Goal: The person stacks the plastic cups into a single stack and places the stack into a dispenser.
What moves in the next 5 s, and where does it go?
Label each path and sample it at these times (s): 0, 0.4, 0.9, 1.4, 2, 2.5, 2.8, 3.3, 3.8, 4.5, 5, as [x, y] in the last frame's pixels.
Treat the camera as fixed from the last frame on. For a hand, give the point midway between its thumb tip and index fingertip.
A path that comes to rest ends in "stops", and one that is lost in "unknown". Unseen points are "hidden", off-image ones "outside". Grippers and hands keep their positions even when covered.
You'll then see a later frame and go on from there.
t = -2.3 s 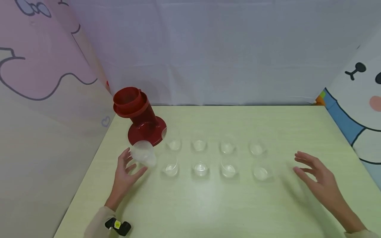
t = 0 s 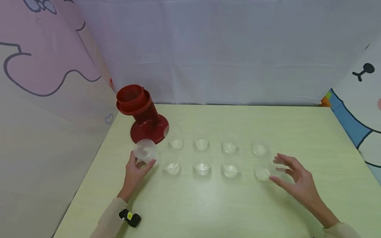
clear plastic cup: [267, 170] [269, 171] [272, 170] [272, 169] [272, 165] [272, 162] [270, 159] [267, 154] [262, 152] [256, 148] [249, 145]
right hand: [274, 166] [277, 167] [278, 166] [278, 164] [278, 159] [276, 157] [274, 154] [271, 150] [266, 149] [260, 145] [254, 142]

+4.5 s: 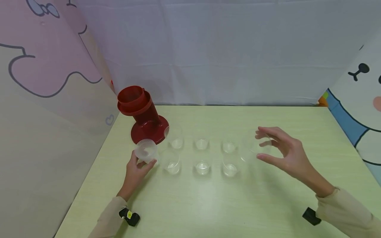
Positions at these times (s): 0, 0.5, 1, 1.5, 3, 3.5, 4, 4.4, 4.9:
clear plastic cup: [255, 146] [249, 143] [243, 143] [234, 143] [218, 143] [212, 143] [207, 143] [203, 142] [197, 143]
right hand: [258, 143] [252, 140] [246, 140] [236, 140] [218, 139] [213, 140] [208, 140] [204, 139] [197, 140]

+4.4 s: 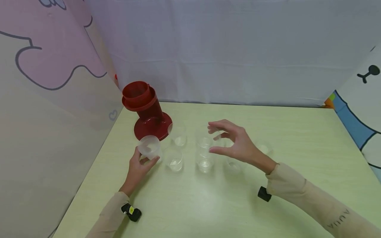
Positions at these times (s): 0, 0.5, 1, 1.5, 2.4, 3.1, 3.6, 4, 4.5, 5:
clear plastic cup: [208, 140] [202, 140] [198, 140] [191, 140] [182, 140] [178, 139] [173, 139] [170, 138] [167, 136] [163, 135]
right hand: [209, 137] [202, 137] [198, 137] [192, 138] [183, 137] [179, 135] [174, 135] [171, 134] [168, 133] [164, 132]

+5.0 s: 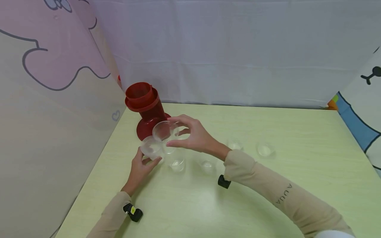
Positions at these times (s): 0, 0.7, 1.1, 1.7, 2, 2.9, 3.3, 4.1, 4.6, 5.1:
clear plastic cup: [166, 136] [160, 134] [156, 134] [151, 135] [150, 135] [149, 141] [150, 144] [151, 147] stops
right hand: [166, 132] [160, 130] [156, 130] [151, 130] [149, 131] [148, 138] [149, 141] [151, 144] [153, 146] [155, 147]

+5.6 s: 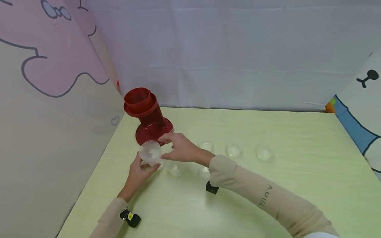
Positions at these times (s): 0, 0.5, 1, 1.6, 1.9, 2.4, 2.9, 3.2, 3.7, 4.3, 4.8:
right hand: [158, 150] [162, 149] [166, 150] [176, 148] [181, 149] [188, 151] [195, 154] [199, 154] [205, 156] [219, 155] [225, 158]

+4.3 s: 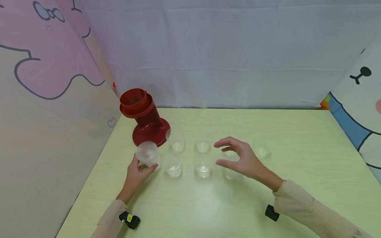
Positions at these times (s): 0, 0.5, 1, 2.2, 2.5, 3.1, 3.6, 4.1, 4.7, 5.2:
clear plastic cup: [231, 172] [231, 172] [231, 172] [231, 172] [231, 172] [235, 168] [237, 166] [237, 166] [239, 164] [240, 162]
right hand: [215, 154] [222, 157] [232, 158] [237, 166] [236, 165] [235, 166] [235, 164] [236, 163] [237, 161] [237, 159]

